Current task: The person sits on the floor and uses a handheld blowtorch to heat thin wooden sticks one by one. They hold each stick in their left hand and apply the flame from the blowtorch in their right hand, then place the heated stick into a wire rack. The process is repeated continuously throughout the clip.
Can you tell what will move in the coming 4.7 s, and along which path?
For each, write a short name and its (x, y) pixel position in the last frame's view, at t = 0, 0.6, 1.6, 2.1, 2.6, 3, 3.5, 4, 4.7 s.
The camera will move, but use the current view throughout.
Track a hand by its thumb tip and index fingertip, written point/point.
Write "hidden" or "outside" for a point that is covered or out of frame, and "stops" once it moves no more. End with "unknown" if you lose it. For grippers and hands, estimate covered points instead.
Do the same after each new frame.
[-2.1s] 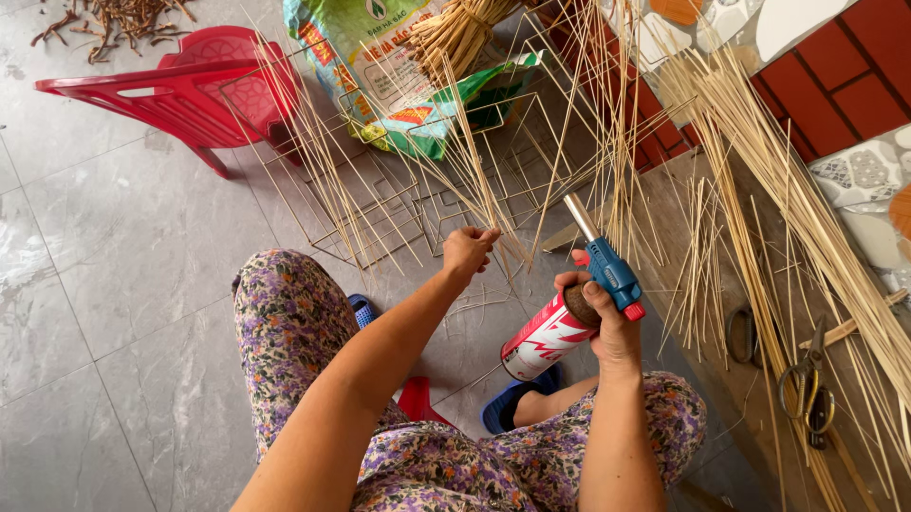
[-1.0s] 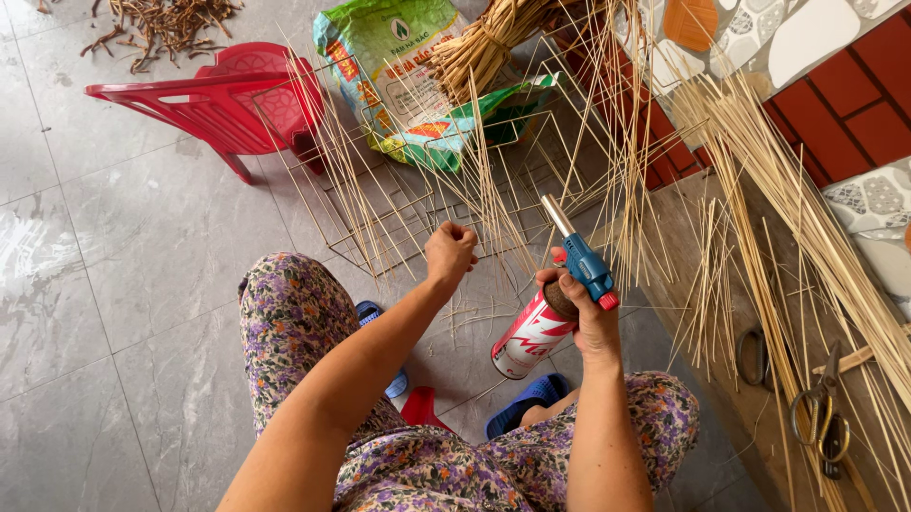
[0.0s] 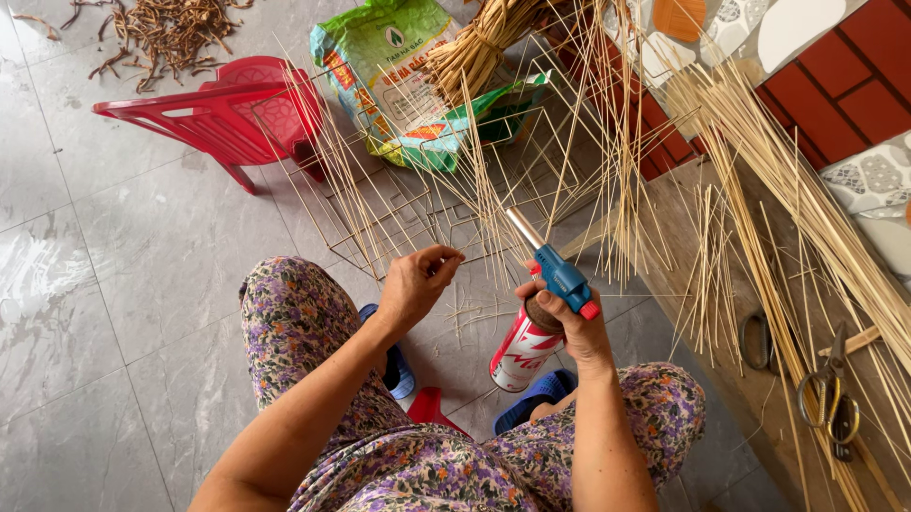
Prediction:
blowtorch with red and white canister: (542, 311) (574, 301) (571, 310) (555, 315) (562, 312) (599, 294) (546, 309) (542, 313) (557, 310)
thin wooden stick: (495, 239) (511, 245) (513, 248) (501, 247) (505, 250) (509, 265) (483, 264) (507, 322) (489, 227)
left hand: (456, 262)/(456, 256) (452, 278)/(453, 273) (449, 272)/(453, 263) (447, 259)/(451, 257) (450, 268)/(456, 266) (446, 292)/(452, 286) (461, 257)/(466, 246) (519, 289)/(531, 276) (444, 262)/(450, 264)
right hand: (541, 297)/(534, 268) (587, 283)/(579, 251) (579, 292)/(572, 260) (562, 299)/(551, 266) (569, 294)/(562, 260) (617, 273)/(610, 244) (561, 288)/(538, 261) (554, 292)/(539, 261) (568, 292)/(556, 256)

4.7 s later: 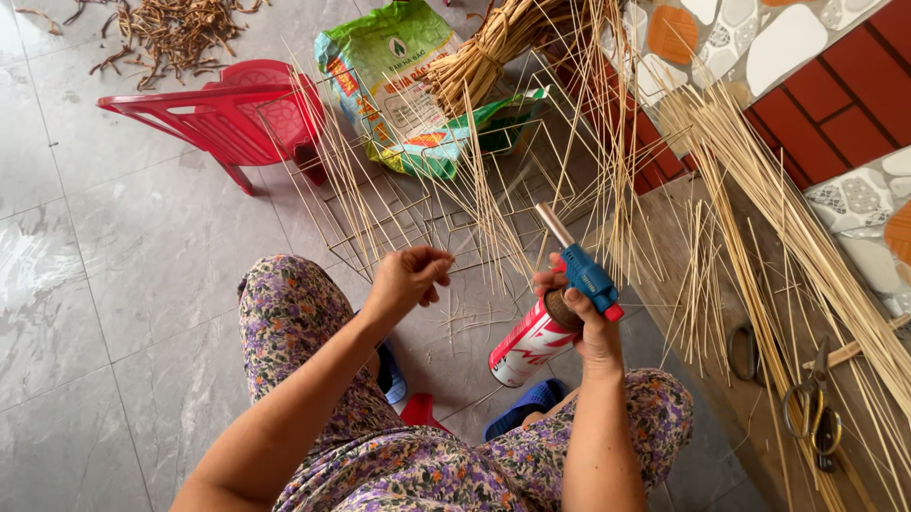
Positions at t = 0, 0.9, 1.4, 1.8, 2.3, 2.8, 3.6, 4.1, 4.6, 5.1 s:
blowtorch with red and white canister: (557, 310) (562, 306) (568, 301) (563, 303) (569, 300) (578, 296) (564, 306) (557, 308) (559, 299) (566, 296)
thin wooden stick: (491, 228) (494, 226) (494, 227) (498, 232) (498, 231) (498, 230) (474, 222) (490, 244) (492, 242) (402, 178)
left hand: (446, 261)/(451, 263) (448, 264)/(454, 264) (445, 265)/(454, 266) (448, 270)/(456, 270) (445, 271)/(451, 270) (442, 270)/(448, 269) (436, 267)/(438, 271) (444, 281)/(445, 281) (446, 276)/(446, 278) (395, 215)/(396, 220)
right hand: (568, 293)/(556, 258) (573, 288)/(560, 257) (581, 282)/(570, 251) (574, 284)/(563, 255) (580, 280)/(570, 252) (593, 272)/(587, 246) (576, 282)/(571, 259) (565, 285)/(558, 257) (569, 276)/(562, 250) (576, 270)/(573, 249)

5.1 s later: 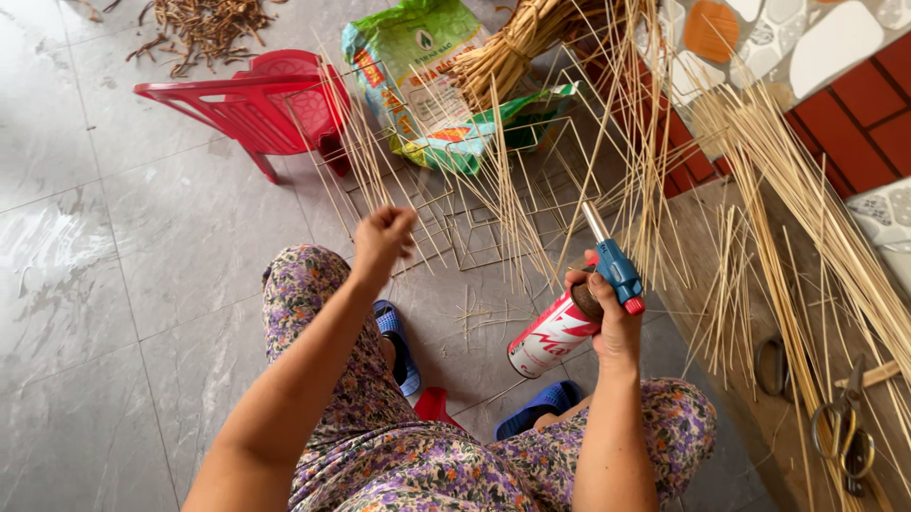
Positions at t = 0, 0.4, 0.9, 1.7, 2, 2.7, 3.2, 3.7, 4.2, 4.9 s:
blowtorch with red and white canister: (582, 303) (582, 302) (578, 301) (581, 300) (579, 301) (581, 300) (559, 319) (573, 305) (575, 307) (589, 303)
thin wooden stick: (421, 178) (349, 136) hidden hidden hidden hidden hidden hidden hidden hidden
thin wooden stick: hidden hidden hidden (470, 213) (472, 204) (478, 193) (516, 216) (528, 248) stops
left hand: (413, 215)/(414, 219) (363, 162)/(356, 163) (457, 200)/(450, 201) (491, 238)/(490, 243) (493, 226)/(492, 230) (486, 222)/(492, 222) (483, 240)/(486, 242) (476, 259)/(480, 260) (471, 273)/(476, 272) (469, 279)/(475, 276)
right hand: (594, 278)/(592, 256) (594, 277)/(593, 256) (590, 276)/(590, 255) (594, 276)/(593, 253) (591, 275)/(588, 253) (594, 276)/(593, 253) (560, 298)/(554, 270) (582, 283)/(577, 257) (584, 286)/(580, 259) (602, 282)/(595, 255)

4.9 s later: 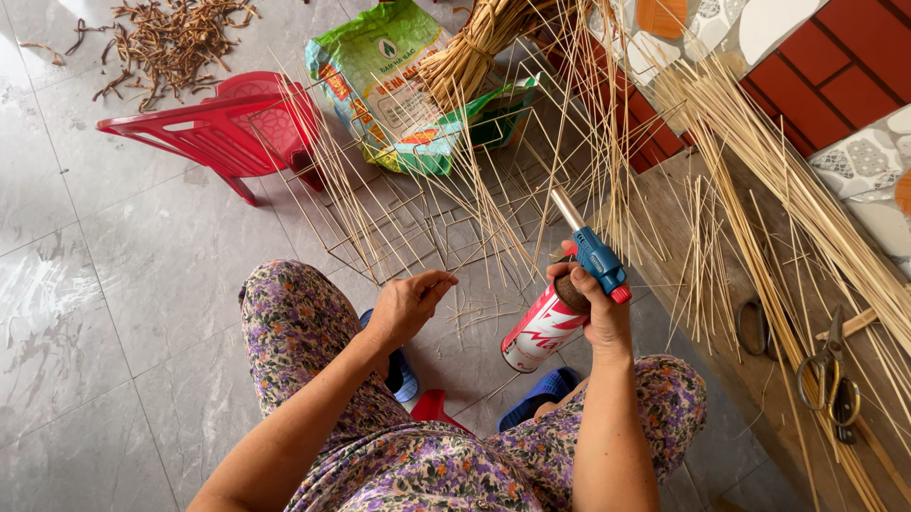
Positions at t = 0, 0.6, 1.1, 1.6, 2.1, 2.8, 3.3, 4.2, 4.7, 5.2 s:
blowtorch with red and white canister: (567, 294) (585, 290) (603, 285) (603, 286) (592, 299) (576, 301) (554, 303) (580, 294) (572, 303) (575, 297)
thin wooden stick: (504, 253) (509, 273) (507, 287) (506, 287) (499, 261) (500, 258) (494, 258) (432, 339) (481, 219) (490, 230)
left hand: (447, 284)/(453, 280) (444, 301)/(449, 293) (439, 307)/(446, 300) (433, 311)/(440, 304) (431, 308)/(439, 301) (442, 300)/(449, 295) (464, 255)/(472, 251) (479, 282)/(506, 276) (437, 266)/(448, 251) (441, 273)/(454, 259)
right hand: (575, 272)/(569, 246) (599, 265)/(595, 240) (626, 256)/(621, 236) (625, 258)/(619, 238) (604, 272)/(597, 250) (589, 278)/(578, 251) (571, 278)/(554, 251) (609, 271)/(581, 240) (584, 280)/(569, 251) (589, 273)/(576, 247)

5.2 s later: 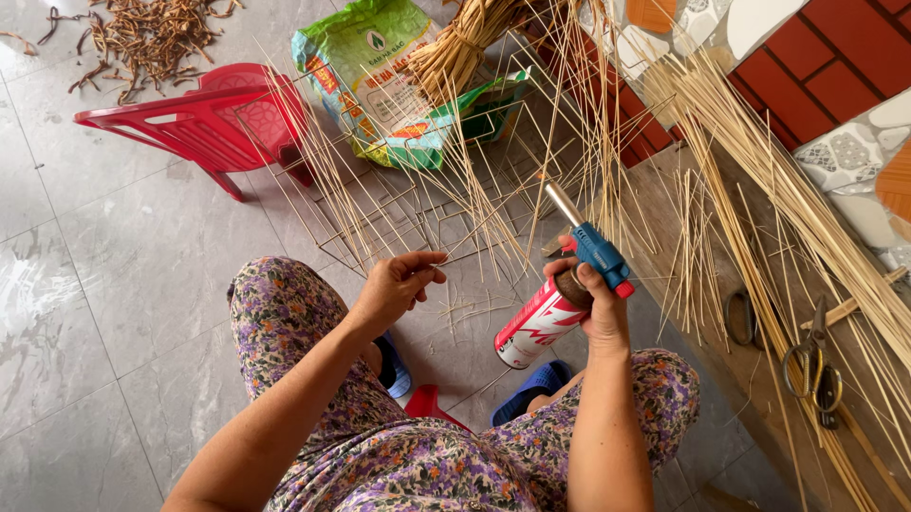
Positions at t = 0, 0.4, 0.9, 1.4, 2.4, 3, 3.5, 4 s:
thin wooden stick: (481, 226) (482, 224) (483, 225) (489, 227) (479, 230) (477, 229) (501, 238) (342, 171)
left hand: (432, 270)/(444, 256) (432, 272)/(445, 259) (431, 274)/(445, 261) (431, 275)/(446, 264) (418, 279)/(434, 270) (418, 272)/(431, 264) (429, 286)/(445, 278) (343, 206)/(342, 193)
right hand: (580, 268)/(566, 242) (569, 277)/(554, 250) (565, 282)/(549, 256) (566, 278)/(551, 253) (567, 269)/(557, 246) (568, 270)/(556, 247) (580, 253)/(569, 235) (596, 255)/(592, 237)

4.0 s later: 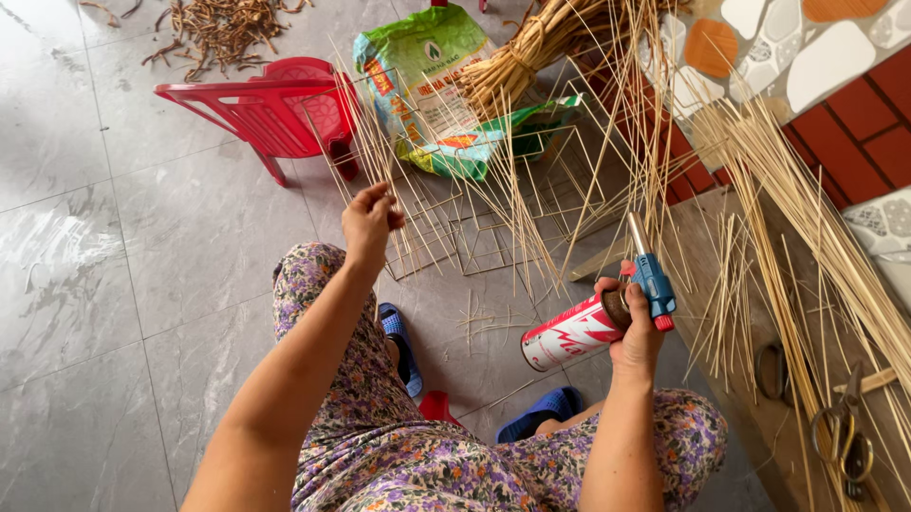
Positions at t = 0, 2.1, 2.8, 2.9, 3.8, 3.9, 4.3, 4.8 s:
blowtorch with red and white canister: (606, 311) (609, 305) (594, 318) (594, 317) (587, 381) (595, 385) (629, 399) (604, 389)
thin wooden stick: hidden hidden (492, 223) (491, 220) (520, 255) (526, 288) (528, 294) (541, 296)
left hand: (385, 198)/(386, 185) (577, 320)/(589, 322) (515, 256)/(512, 260) (513, 255)/(510, 258) (472, 301)/(482, 289) (470, 311)/(483, 300) (475, 302)/(478, 297) (496, 320)/(502, 314)
right hand: (634, 285)/(630, 266) (622, 295)/(617, 271) (614, 293)/(607, 271) (612, 293)/(607, 271) (596, 363)/(594, 324) (612, 370)/(605, 326) (656, 390)/(647, 339) (627, 382)/(614, 326)

